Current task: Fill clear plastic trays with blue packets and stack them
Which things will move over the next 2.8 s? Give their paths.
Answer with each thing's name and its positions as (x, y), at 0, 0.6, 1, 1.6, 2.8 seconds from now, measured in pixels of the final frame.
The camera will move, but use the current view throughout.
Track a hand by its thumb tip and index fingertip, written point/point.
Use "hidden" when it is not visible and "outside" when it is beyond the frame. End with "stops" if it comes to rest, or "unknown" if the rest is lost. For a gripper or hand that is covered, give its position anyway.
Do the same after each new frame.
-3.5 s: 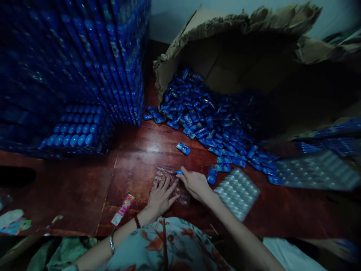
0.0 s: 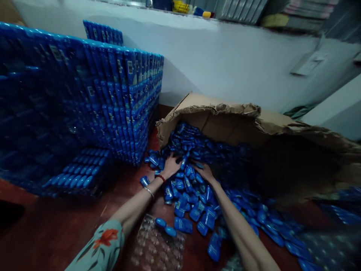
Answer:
heap of blue packets: (189, 188) (171, 211) (164, 208) (161, 213) (168, 213)
right hand: (192, 165)/(191, 161) (201, 206)/(184, 187) (168, 173)/(161, 164) (158, 177)/(154, 175) outside/(187, 260)

